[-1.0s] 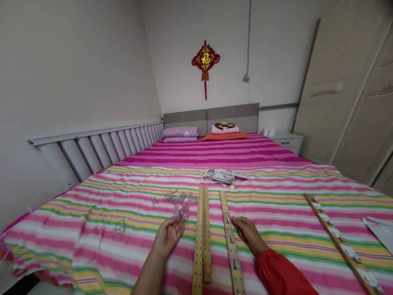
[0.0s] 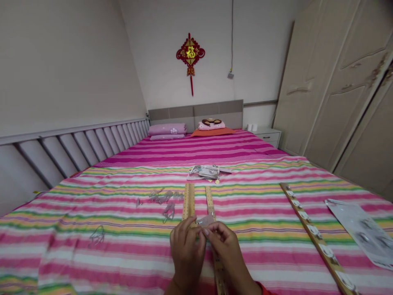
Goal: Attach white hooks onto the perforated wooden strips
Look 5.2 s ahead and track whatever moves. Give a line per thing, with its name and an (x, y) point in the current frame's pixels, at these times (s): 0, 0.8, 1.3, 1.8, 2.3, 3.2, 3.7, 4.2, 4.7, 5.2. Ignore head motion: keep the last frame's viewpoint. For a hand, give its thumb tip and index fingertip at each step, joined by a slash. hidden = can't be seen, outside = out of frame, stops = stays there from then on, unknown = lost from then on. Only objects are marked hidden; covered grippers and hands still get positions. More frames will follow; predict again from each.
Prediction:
perforated wooden strip with clear hooks: (213, 229) (213, 229) (213, 229) (213, 229) (213, 229) (215, 228) (217, 251) (215, 259) (203, 258) (203, 258)
clear adhesive hook: (206, 223) (213, 206) (211, 199) (211, 199) (211, 201) (211, 204) (214, 221) stops
left hand: (197, 231)/(201, 230) (211, 199)/(209, 200) (208, 197)/(207, 198) (208, 199)/(207, 200) (206, 202)/(206, 199) (214, 204)/(214, 200) (214, 222)/(214, 216) (164, 220)/(165, 215) (162, 222)/(165, 223) (160, 215)/(157, 218)
right hand: (204, 229)/(207, 233) (215, 202)/(219, 208) (213, 198)/(215, 200) (214, 200)/(215, 200) (212, 201)/(215, 200) (211, 205)/(215, 207) (214, 222)/(218, 228) (217, 219)/(220, 227) stops

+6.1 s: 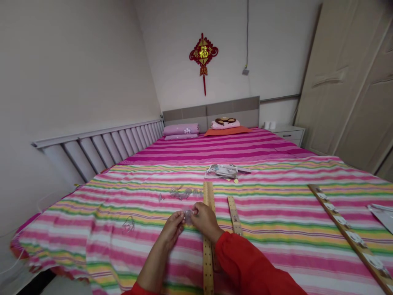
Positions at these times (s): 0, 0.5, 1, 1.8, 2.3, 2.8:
clear adhesive hook: (187, 216) (186, 217) (185, 217) (197, 211) (218, 220) (230, 221)
left hand: (187, 213)/(184, 214) (184, 215)/(181, 215) (184, 216)/(180, 215) (193, 214)/(190, 207) (215, 216)/(212, 218) (226, 220)/(228, 210)
right hand: (194, 214)/(192, 213) (198, 206)/(195, 207) (191, 213)/(188, 216) (199, 215)/(198, 209) (224, 221)/(216, 214) (236, 222)/(228, 219)

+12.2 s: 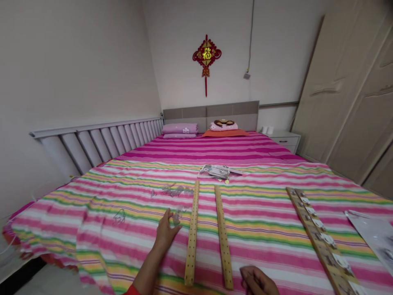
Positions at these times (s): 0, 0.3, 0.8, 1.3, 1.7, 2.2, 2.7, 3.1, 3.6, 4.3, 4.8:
clear adhesive hook: (176, 217) (173, 223) (198, 248) outside (234, 268) (228, 271) stops
clear adhesive hook: (184, 211) (184, 211) (184, 211) (184, 211) (184, 211) (184, 211) (184, 211) (184, 211) (184, 211) (181, 212) (182, 220)
left hand: (179, 223)/(170, 208) (174, 225)/(169, 214) (186, 240)/(202, 242) (222, 270)/outside (219, 257)/(221, 263) (220, 259)/(219, 260) (223, 253)/(220, 261) (225, 254)/(219, 260) (220, 250)/(219, 259) (183, 212)/(179, 214) (181, 220)/(180, 217)

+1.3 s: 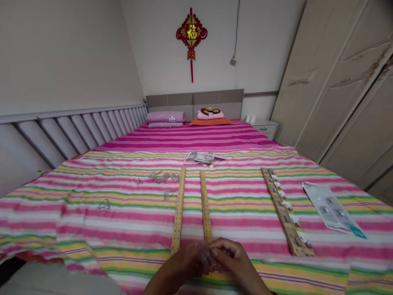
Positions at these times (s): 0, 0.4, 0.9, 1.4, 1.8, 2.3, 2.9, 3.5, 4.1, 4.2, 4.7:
clear adhesive hook: (208, 256) (212, 235) (208, 238) stops
clear adhesive hook: (171, 194) (171, 194) (171, 194) (171, 194) (171, 194) (171, 194) (166, 197) (168, 203) (199, 225) (202, 233) (207, 235)
left hand: (202, 237)/(213, 259) (200, 228)/(203, 233) (201, 230)/(201, 232) (205, 226)/(202, 232) (207, 226)/(202, 232) (202, 224)/(202, 231) (168, 196)/(165, 199) (166, 203)/(166, 200) (195, 227)/(192, 224) (198, 233)/(196, 230) (206, 241)/(204, 241)
right hand: (213, 248)/(210, 253) (218, 233)/(219, 236) (212, 235)/(213, 237) (211, 235)/(213, 239) (209, 233)/(214, 246) (209, 240)/(214, 250) (215, 232)/(215, 240) (211, 229)/(210, 235) (202, 245)/(196, 240) (205, 242)/(200, 235) (215, 235)/(213, 230)

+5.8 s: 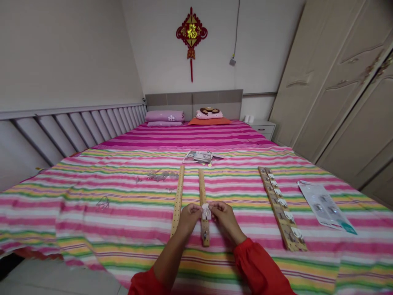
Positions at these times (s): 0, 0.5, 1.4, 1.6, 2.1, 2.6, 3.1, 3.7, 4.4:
left hand: (204, 209)/(201, 210) (200, 211)/(200, 211) (199, 212)/(198, 211) (201, 210)/(199, 210) (201, 207)/(200, 210) (202, 206)/(200, 209) (200, 208)/(198, 209) (196, 207)/(197, 206) (200, 208)/(199, 206)

